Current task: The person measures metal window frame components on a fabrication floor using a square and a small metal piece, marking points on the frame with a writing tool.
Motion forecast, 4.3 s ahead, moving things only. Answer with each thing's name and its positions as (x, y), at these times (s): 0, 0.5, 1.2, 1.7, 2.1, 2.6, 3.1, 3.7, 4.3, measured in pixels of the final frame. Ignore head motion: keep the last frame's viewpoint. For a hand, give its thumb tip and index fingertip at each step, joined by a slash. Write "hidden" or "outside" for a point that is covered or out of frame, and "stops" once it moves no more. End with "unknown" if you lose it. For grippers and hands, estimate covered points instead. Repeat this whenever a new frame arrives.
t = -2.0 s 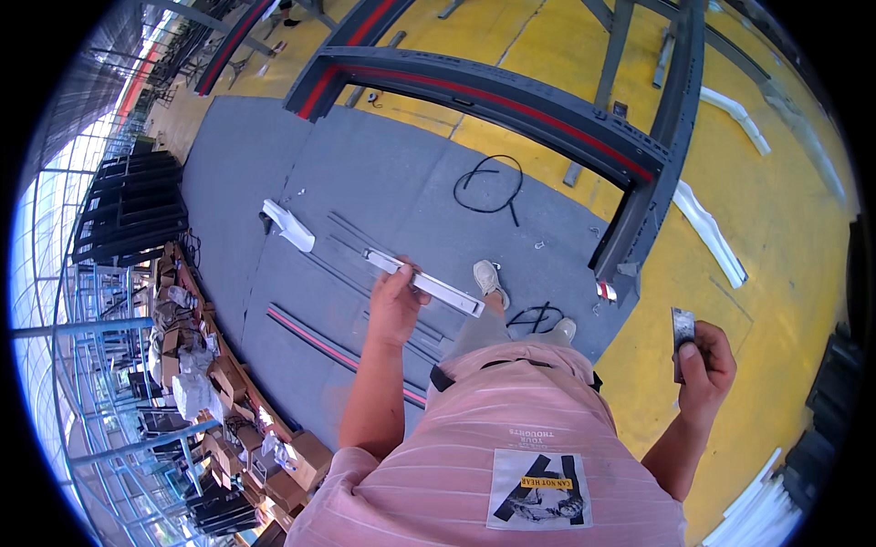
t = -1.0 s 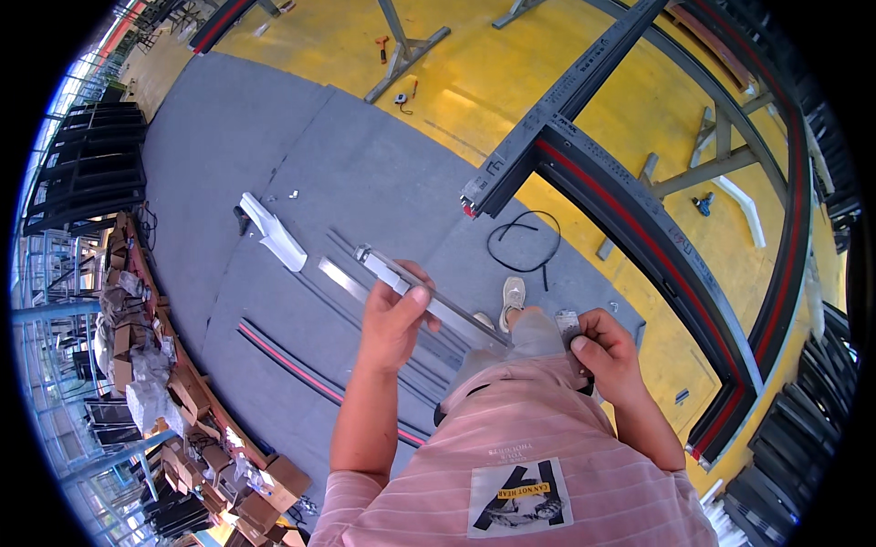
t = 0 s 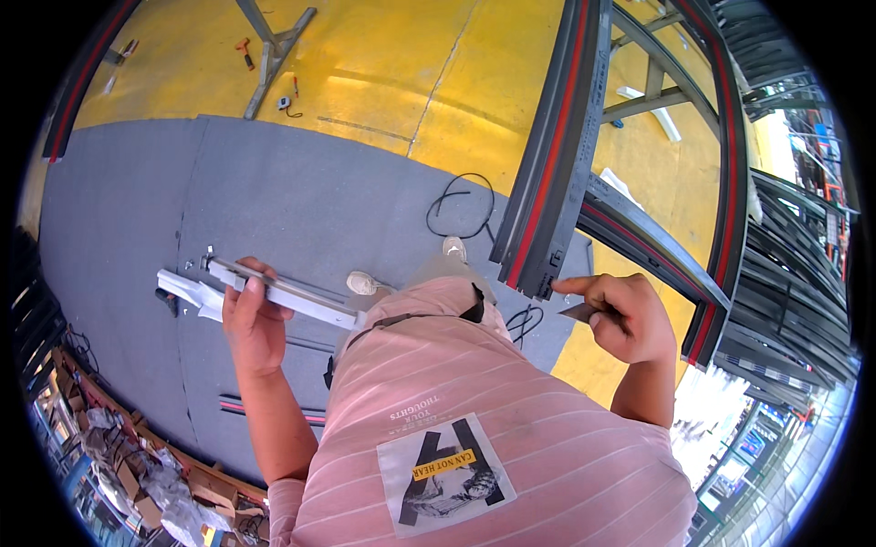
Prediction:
long silver metal square tool: (283, 291) (170, 243) (56, 162) hidden hidden (66, 125) (72, 117) hidden hidden
small dark metal blade: (580, 313) (308, 187) (86, 110) (84, 79) hidden hidden hidden hidden hidden
left hand: (251, 278)/(259, 265) (154, 233)/(165, 228) (51, 162)/(57, 163) unknown
right hand: (606, 316)/(607, 306) (314, 186)/(316, 183) (80, 117)/(90, 111) (78, 90)/(85, 81) (81, 91)/(70, 97) unknown

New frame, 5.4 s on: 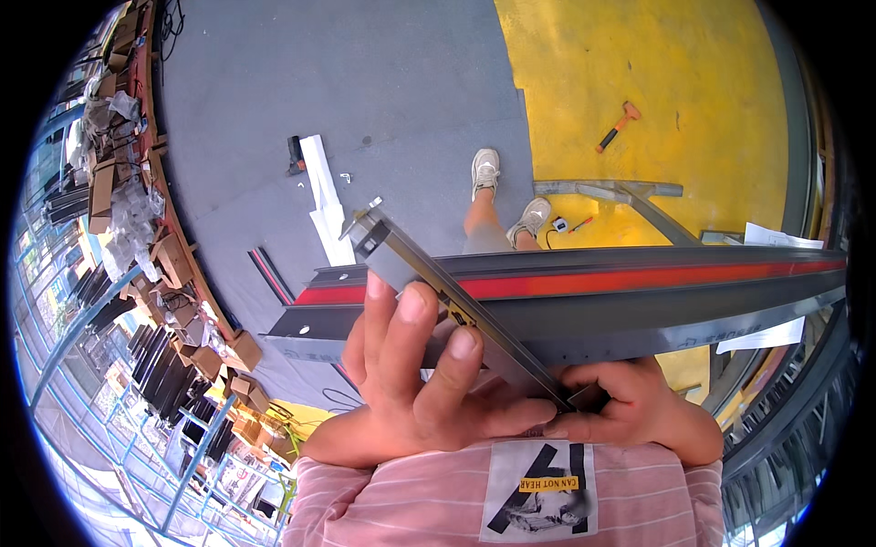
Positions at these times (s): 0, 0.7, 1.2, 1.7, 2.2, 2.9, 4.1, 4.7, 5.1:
long silver metal square tool: (458, 308) (458, 331) (465, 347) (734, 243) (672, 251) (444, 326) (442, 322) (464, 330) (448, 318)
small dark metal blade: (586, 398) (584, 407) (588, 417) hidden hidden (577, 412) (579, 401) (623, 420) (625, 412)
left hand: (547, 412)/(464, 326) (518, 423)/(498, 361) (511, 426)/(462, 410) (449, 374)/(470, 368) (486, 378)/(497, 340) (536, 402)/(430, 346) (541, 411)/(446, 341) (534, 390)/(448, 321) (520, 386)/(452, 320)
right hand: (548, 429)/(558, 380) (554, 437)/(551, 384) (561, 440)/(564, 398) (642, 445)/(666, 391) (621, 438)/(648, 381) (544, 433)/(537, 386) (551, 426)/(543, 384) (616, 425)/(611, 361) (600, 427)/(630, 389)

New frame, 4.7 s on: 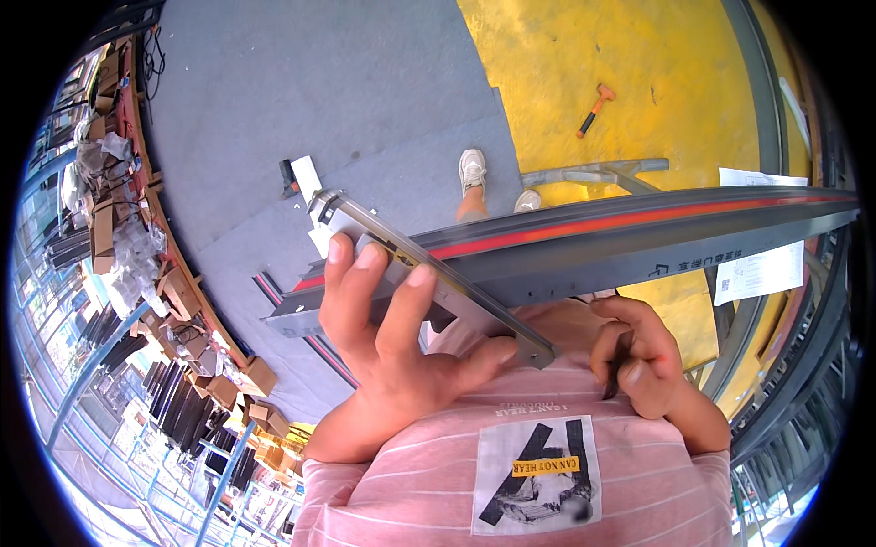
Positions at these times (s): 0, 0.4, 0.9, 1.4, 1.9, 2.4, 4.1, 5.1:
long silver metal square tool: (435, 280) (422, 275) (424, 270) (399, 318) (362, 303) (379, 318) (377, 315) (459, 357)
small dark metal blade: (616, 366) (604, 343) (523, 309) (525, 307) (493, 326) (494, 323) (556, 387) (563, 321)
left hand: (515, 339)/(414, 266) (502, 337)/(420, 269) (488, 345)/(447, 292) (395, 368)/(429, 267) (363, 335)/(427, 272) (391, 329)/(459, 304) (393, 324)/(449, 285) (465, 319)/(459, 316)
right hand: (610, 373)/(594, 310) (583, 364)/(602, 316) (520, 332)/(552, 353) (517, 332)/(542, 351) (496, 360)/(514, 362) (498, 358)/(514, 360) (545, 397)/(558, 402) (559, 325)/(569, 321)

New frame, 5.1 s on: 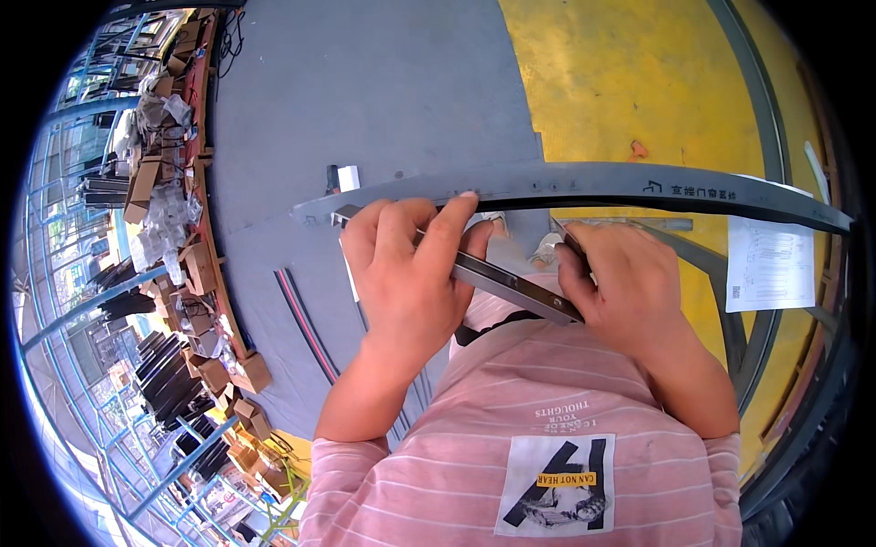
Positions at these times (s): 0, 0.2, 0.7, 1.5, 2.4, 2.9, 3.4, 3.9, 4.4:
long silver metal square tool: (465, 268) (463, 259) (434, 232) stops
small dark metal blade: (571, 248) (566, 242) (544, 222) (546, 222) (547, 222) stops
left hand: (477, 235)/(471, 213) (480, 219)/(467, 204) (451, 204)/(446, 160) (452, 203)/(452, 160) stops
right hand: (568, 256)/(577, 244) (556, 248)/(564, 233) (535, 235)/(544, 205) (536, 230)/(546, 199) (534, 230)/(545, 203) (535, 230)/(546, 203) (533, 230)/(545, 203) (538, 232)/(549, 207) (537, 232)/(547, 214)

